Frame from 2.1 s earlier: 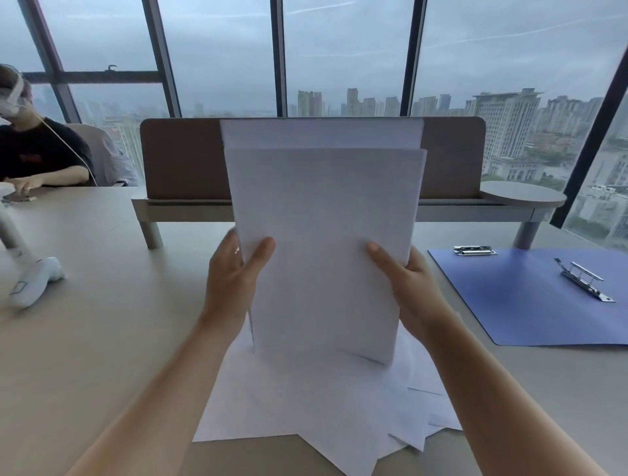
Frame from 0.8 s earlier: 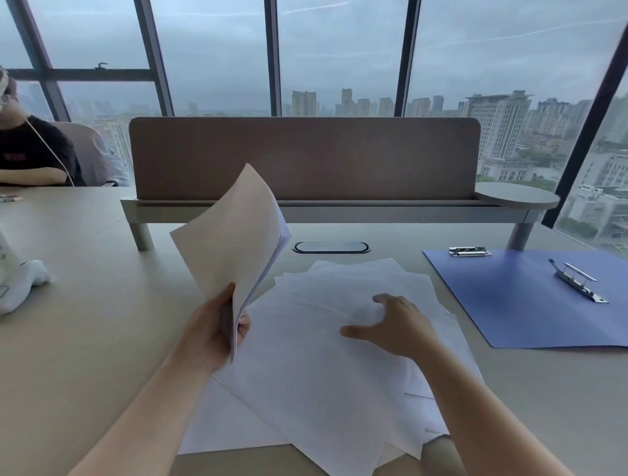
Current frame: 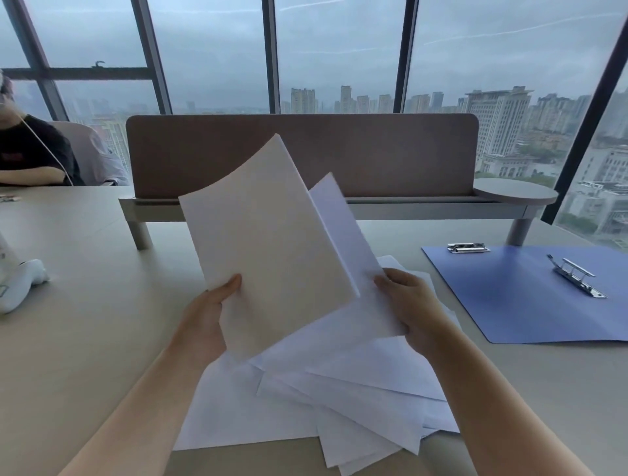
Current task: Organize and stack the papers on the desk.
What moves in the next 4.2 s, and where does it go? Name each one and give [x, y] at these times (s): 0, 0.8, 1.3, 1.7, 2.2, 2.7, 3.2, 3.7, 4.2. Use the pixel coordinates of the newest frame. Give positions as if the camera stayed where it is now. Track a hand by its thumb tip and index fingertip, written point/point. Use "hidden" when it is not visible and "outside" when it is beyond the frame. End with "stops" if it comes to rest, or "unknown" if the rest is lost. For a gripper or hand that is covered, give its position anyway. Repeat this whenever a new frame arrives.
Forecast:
stack of white papers: [267, 250] [308, 301] [257, 269] [277, 277] [270, 263] [327, 320] [316, 310] [277, 282] [305, 313]
white paper sheet: hidden hidden [348, 326] [358, 323] [350, 336] [409, 347] [375, 373] [324, 330] [302, 376]
left hand: [244, 277]/[252, 274] [273, 303]/[273, 300] [241, 306]/[257, 287] [267, 298]/[264, 291] [250, 295]/[253, 290] [285, 299]/[293, 295] [270, 302]/[259, 278] [249, 301]/[257, 303] [262, 310]/[265, 311]
right hand: [375, 282]/[362, 280] [355, 299]/[344, 294] [410, 268]/[416, 276] [403, 287]/[406, 295] [383, 302]/[383, 307] [376, 303]/[373, 310] [385, 300]/[372, 310] [348, 330]/[339, 321] [369, 280]/[347, 310]

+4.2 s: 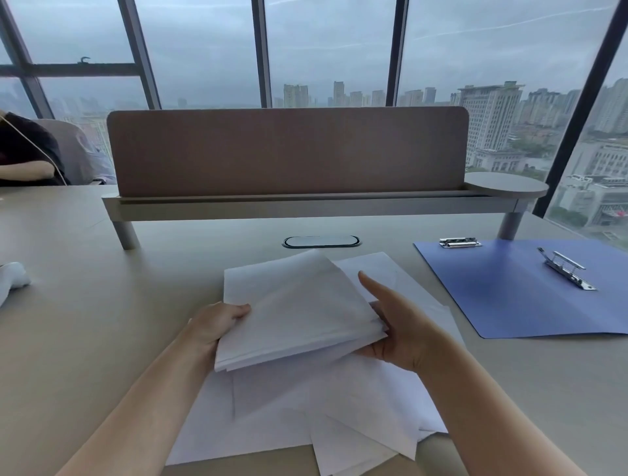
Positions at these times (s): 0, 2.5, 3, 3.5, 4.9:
stack of white papers: [294, 312] hidden [225, 256] [240, 257] [227, 262]
white paper sheet: hidden [304, 337] [304, 337] [319, 315] hidden
white paper sheet: hidden [375, 427] [375, 427] [375, 427] [321, 368]
right hand: [358, 277]/[337, 308] [328, 349]/[363, 293] [368, 270]/[381, 284] [355, 317]/[341, 305] [353, 325]/[379, 322]

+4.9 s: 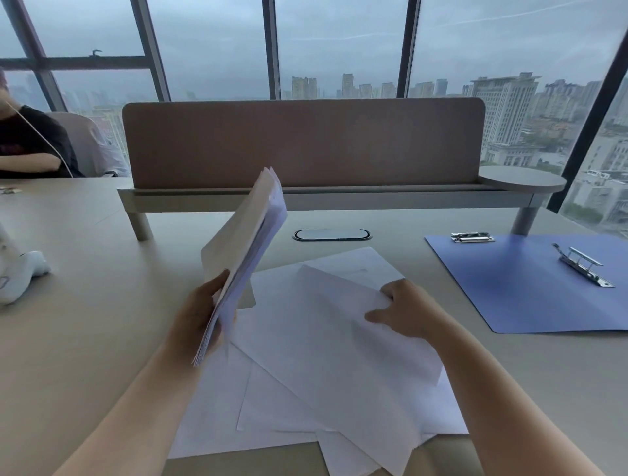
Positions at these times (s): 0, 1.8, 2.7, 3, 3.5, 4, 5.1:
stack of white papers: [240, 253] hidden [256, 259] [278, 270] [301, 297] [321, 284] [320, 247]
white paper sheet: [275, 407] [341, 379] hidden hidden hidden hidden hidden
white paper sheet: hidden hidden [364, 359] [338, 370] [332, 408] hidden hidden
right hand: [364, 317]/[391, 315] [340, 340]/[378, 304] [398, 298]/[415, 304] [375, 295]/[379, 299] [364, 309]/[349, 303] [388, 231]/[371, 235] [353, 286]/[350, 281]

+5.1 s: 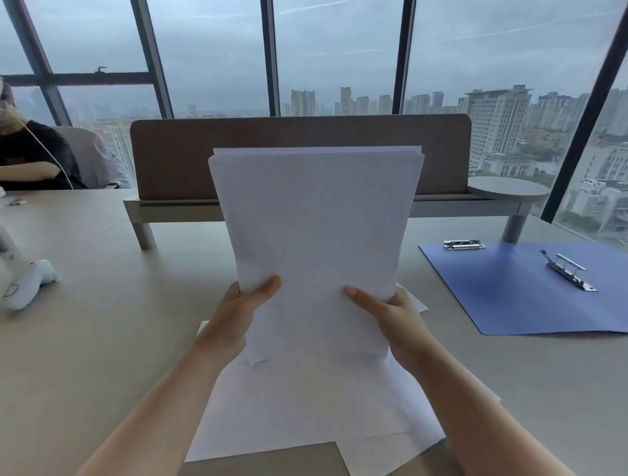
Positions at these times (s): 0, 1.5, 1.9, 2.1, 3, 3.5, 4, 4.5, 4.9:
stack of white papers: [316, 253] [263, 263] [272, 264] [273, 264] [282, 268] [252, 254] [312, 290] [244, 262] [257, 258]
white paper sheet: [265, 407] [330, 351] [337, 358] [328, 360] [318, 376] [332, 348] hidden hidden hidden
white paper sheet: [392, 442] [392, 442] [392, 442] [392, 442] [307, 459] [344, 432] [344, 432] [344, 432] [321, 370]
left hand: [283, 279]/[287, 274] [248, 281]/[263, 283] [254, 282]/[267, 283] [254, 281]/[266, 283] [260, 283]/[269, 288] [237, 274]/[251, 278] [276, 293]/[285, 293] [241, 281]/[223, 276] [242, 281]/[238, 277]
right hand: [347, 290]/[344, 285] [385, 334]/[385, 331] [374, 289]/[403, 287] [367, 299]/[393, 308] [363, 319]/[368, 320] [369, 310]/[369, 297] [363, 300]/[356, 286] [313, 348]/[349, 300] [318, 319]/[347, 290]

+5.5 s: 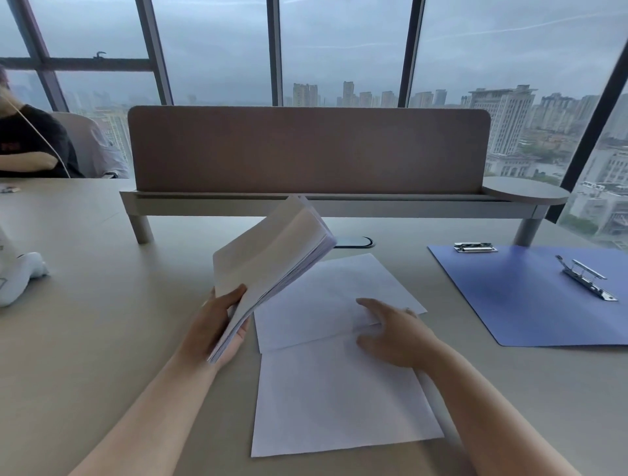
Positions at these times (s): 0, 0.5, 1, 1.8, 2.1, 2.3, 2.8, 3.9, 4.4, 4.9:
stack of white papers: [270, 263] [279, 264] [283, 266] [290, 269] [291, 270] [292, 271] [234, 248] [311, 290] [322, 311] [339, 232]
white paper sheet: [339, 388] [339, 388] [339, 388] [339, 388] [339, 388] [339, 388] [339, 388] [319, 445] [351, 440] hidden
white paper sheet: [334, 299] [334, 299] [342, 301] [343, 307] [336, 307] [328, 319] [315, 334] [320, 388] hidden hidden
left hand: [248, 286]/[246, 280] [252, 289]/[252, 276] [255, 290]/[252, 278] [260, 289]/[253, 276] [258, 288]/[253, 276] [258, 288]/[253, 277] [213, 294]/[223, 266] [273, 296]/[274, 287] [280, 300]/[283, 284] [292, 234]/[254, 171]
right hand: [362, 335]/[356, 298] [368, 300]/[407, 301] [366, 314]/[410, 303] [360, 313]/[405, 302] [346, 319]/[386, 302] [337, 339]/[363, 290] [405, 295]/[375, 287] [364, 321]/[360, 319] [391, 267]/[375, 275] [393, 218]/[386, 212]

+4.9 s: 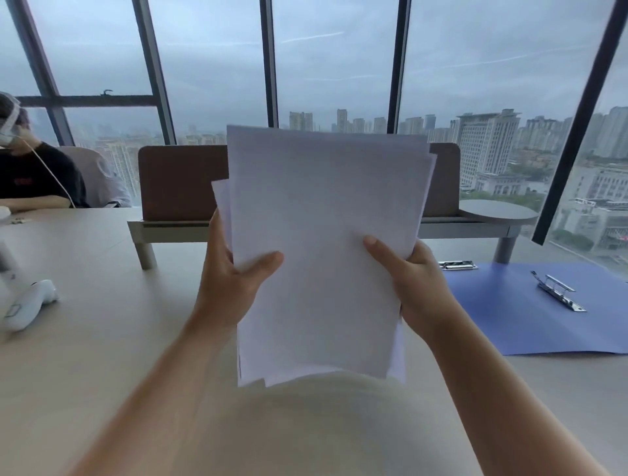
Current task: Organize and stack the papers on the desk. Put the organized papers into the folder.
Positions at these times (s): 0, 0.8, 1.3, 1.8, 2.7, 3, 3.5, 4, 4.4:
stack of white papers: [322, 255] [319, 288] [318, 287] [317, 288] [321, 277] [319, 279] [335, 289] [401, 293] [450, 297]
open blue folder: [540, 307] [540, 307] [540, 307] [540, 307] [540, 307] [540, 307] [540, 307] [582, 309] [598, 327]
left hand: [282, 258]/[250, 206] [279, 259]/[291, 255] [262, 216]/[278, 184] [265, 210]/[267, 190] [288, 299]/[292, 289] [295, 315]/[296, 302] [310, 315]/[311, 313] [387, 310]/[386, 307] [429, 309]/[429, 307]
right hand: [366, 242]/[361, 237] [362, 266]/[353, 264] [377, 223]/[364, 188] [372, 220]/[379, 192] [351, 300]/[346, 299] [346, 323]/[341, 323] [367, 315]/[364, 321] [482, 323]/[492, 307] [439, 344]/[438, 323]

